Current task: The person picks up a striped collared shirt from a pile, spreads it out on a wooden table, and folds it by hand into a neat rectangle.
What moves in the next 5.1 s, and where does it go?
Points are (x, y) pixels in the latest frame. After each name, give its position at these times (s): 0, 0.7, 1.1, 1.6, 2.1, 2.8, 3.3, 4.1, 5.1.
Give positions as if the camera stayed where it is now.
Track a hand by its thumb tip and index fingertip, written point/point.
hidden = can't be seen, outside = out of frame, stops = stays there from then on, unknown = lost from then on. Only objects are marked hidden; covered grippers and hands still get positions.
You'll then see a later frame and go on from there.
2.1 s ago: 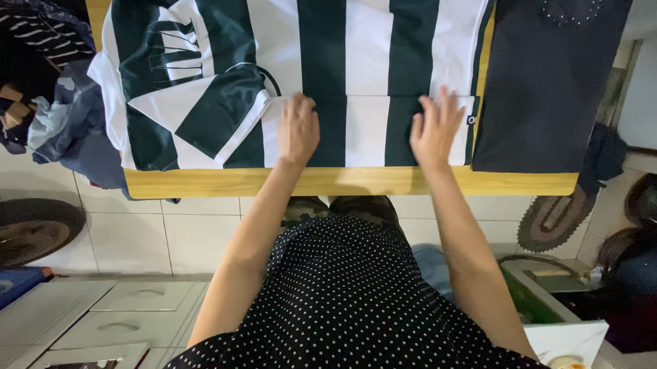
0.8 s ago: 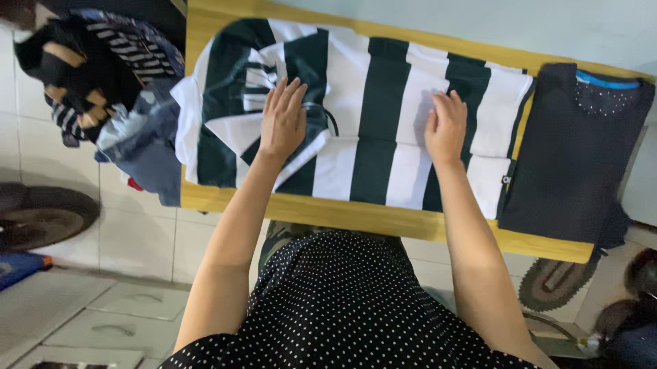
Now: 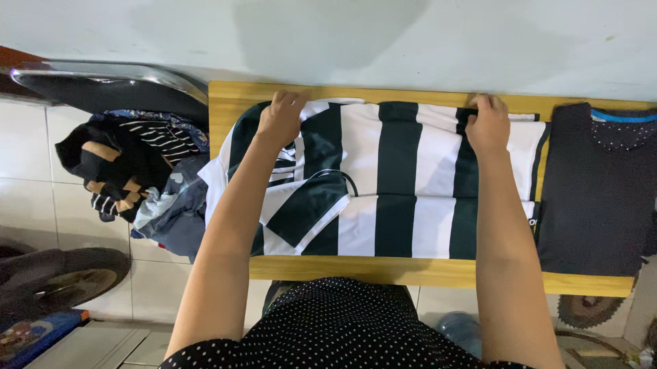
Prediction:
dark green and white striped shirt: (375, 179) (371, 180) (368, 199) (377, 209) (389, 219) (391, 219) (392, 227) (392, 227) (348, 223)
left hand: (297, 113)/(305, 94) (275, 129)/(275, 114) (273, 208)/(270, 196) (373, 217)/(380, 207) (382, 249)/(385, 245) (419, 240)/(427, 235) (432, 255)/(438, 236) (405, 262)/(406, 246) (233, 226)/(226, 215)
right hand: (473, 116)/(473, 103) (499, 144)/(500, 140) (474, 217)/(475, 212) (478, 225)/(480, 217) (497, 253)/(503, 249) (546, 236)/(552, 233) (525, 244)/(551, 233) (469, 231)/(482, 215) (311, 192)/(317, 175)

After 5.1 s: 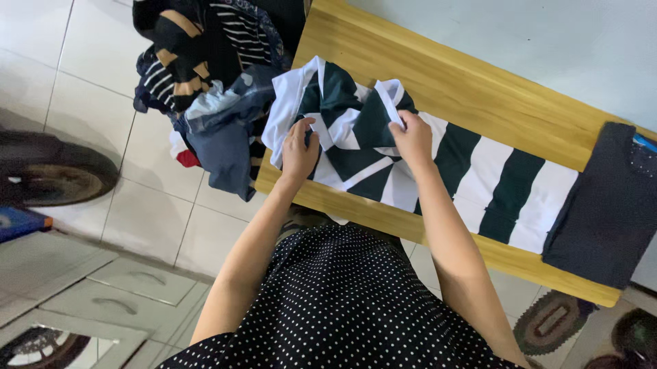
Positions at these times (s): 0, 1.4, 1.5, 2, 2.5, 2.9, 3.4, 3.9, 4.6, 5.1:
dark green and white striped shirt: (413, 162) (421, 163) (425, 162) (428, 162) (426, 158) (427, 161) (420, 168) (425, 175) (437, 185) (433, 199)
left hand: (314, 133)/(312, 121) (319, 84)/(315, 88) (310, 84)/(307, 84) (307, 66)/(305, 73) (301, 75)/(296, 70) (327, 145)/(326, 139) (372, 208)/(365, 184) (364, 205)/(362, 199) (352, 195)/(349, 189) (332, 233)/(338, 220)
right hand: (390, 123)/(398, 110) (360, 147)/(364, 135) (356, 152)/(357, 146) (410, 114)/(415, 94) (407, 119)/(413, 99) (408, 160)/(410, 159) (373, 199)/(377, 197) (374, 199)/(383, 187) (368, 211)/(379, 197) (394, 219)/(388, 211)

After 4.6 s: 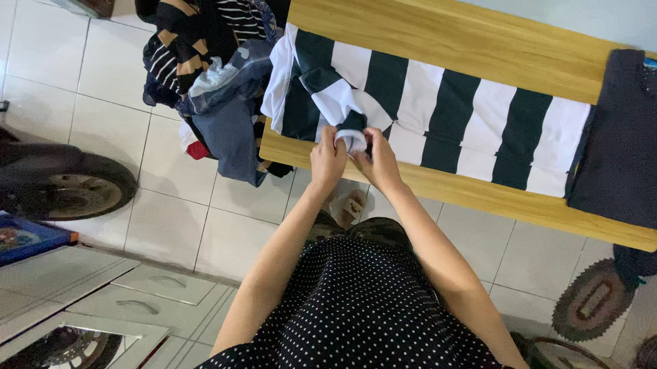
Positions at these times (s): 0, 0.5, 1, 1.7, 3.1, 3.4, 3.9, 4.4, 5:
left hand: (339, 138)/(335, 132) (322, 178)/(326, 162) (318, 170)/(305, 168) (310, 176)/(308, 177) (368, 175)/(357, 144) (341, 135)/(333, 107) (304, 101)/(296, 83) (291, 55)/(276, 43) (282, 35)/(289, 38)
right hand: (355, 149)/(364, 133) (382, 155)/(374, 145) (371, 164)/(378, 163) (377, 167)/(383, 168) (377, 142)/(391, 127) (358, 137)/(359, 118) (348, 135)/(347, 111) (393, 76)/(395, 65) (398, 59)/(399, 60)

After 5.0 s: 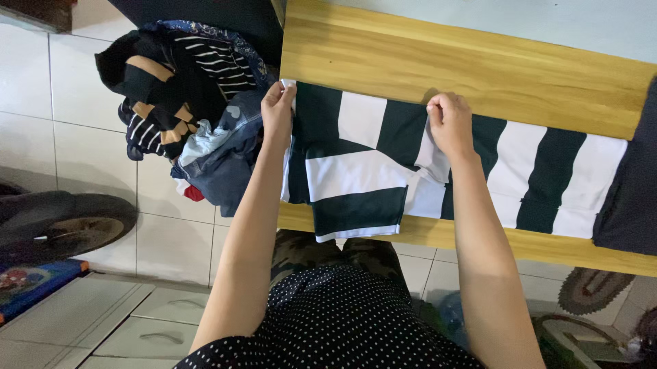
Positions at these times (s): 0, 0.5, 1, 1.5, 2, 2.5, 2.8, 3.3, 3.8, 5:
dark green and white striped shirt: (447, 162) (446, 162) (449, 162) (437, 160) (437, 160) (437, 160) (436, 168) (444, 176) (456, 180) (438, 168)
left hand: (291, 84)/(298, 86) (295, 95)/(282, 71) (297, 98)/(288, 72) (306, 121)/(304, 92) (298, 118)/(303, 94) (313, 152)/(325, 143) (314, 157)/(322, 142) (330, 148)/(324, 138) (338, 141)/(341, 116) (407, 190)/(413, 182)
right hand: (428, 106)/(431, 107) (432, 102)/(436, 102) (438, 108)/(443, 96) (342, 193)/(339, 162) (330, 236)/(316, 207) (333, 238)/(318, 219) (337, 221)/(327, 210) (425, 143)/(417, 135) (406, 165)/(413, 145) (451, 193)/(453, 184)

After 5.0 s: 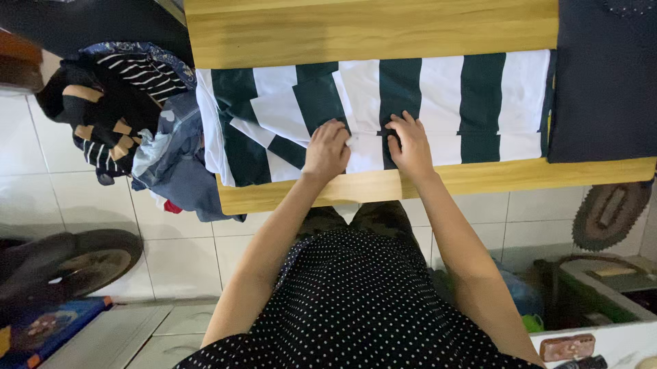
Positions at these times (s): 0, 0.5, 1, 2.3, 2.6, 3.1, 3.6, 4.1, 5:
dark green and white striped shirt: (375, 116) (385, 115) (391, 111) (391, 111) (391, 111) (388, 112) (417, 104) (376, 104) (301, 101)
left hand: (347, 144)/(347, 134) (321, 124)/(318, 117) (394, 145)/(395, 119) (467, 144)/(467, 112) (473, 142)/(474, 111) (471, 140)/(469, 115) (469, 141)/(463, 120) (427, 128)/(427, 110) (261, 123)/(256, 100)
right hand: (392, 137)/(390, 127) (362, 143)/(352, 123) (407, 139)/(407, 115) (518, 103)/(529, 77) (560, 100)/(582, 82) (544, 107)/(554, 109) (573, 92)/(570, 68) (482, 90)/(483, 41) (285, 101)/(279, 60)

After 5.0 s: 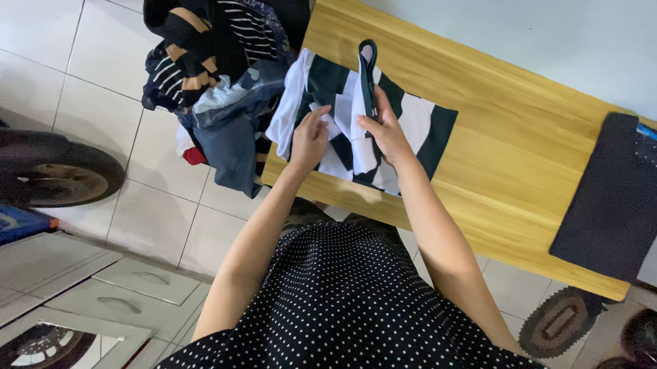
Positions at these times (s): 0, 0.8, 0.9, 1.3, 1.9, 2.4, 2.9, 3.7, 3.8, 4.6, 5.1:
dark green and white striped shirt: (370, 125) (358, 120) (366, 126) (367, 125) (384, 129) (399, 139) (409, 138) (409, 138) (409, 138) (434, 148) (478, 154)
left hand: (323, 128)/(329, 107) (302, 110)/(311, 105) (296, 99)/(303, 101) (306, 128)/(297, 90) (317, 138)/(324, 114) (318, 146)/(328, 123) (362, 149)/(363, 119) (379, 127)/(374, 93) (380, 127)/(375, 93) (446, 131)/(457, 100) (493, 152)/(498, 142)
right hand: (358, 119)/(367, 84) (317, 114)/(325, 85) (316, 121)/(324, 93) (371, 137)/(370, 123) (409, 196)/(419, 186) (434, 202)/(442, 200) (440, 170)/(442, 161) (418, 141)/(430, 118) (427, 136)/(440, 113) (482, 137)/(488, 138) (494, 147)/(505, 147)

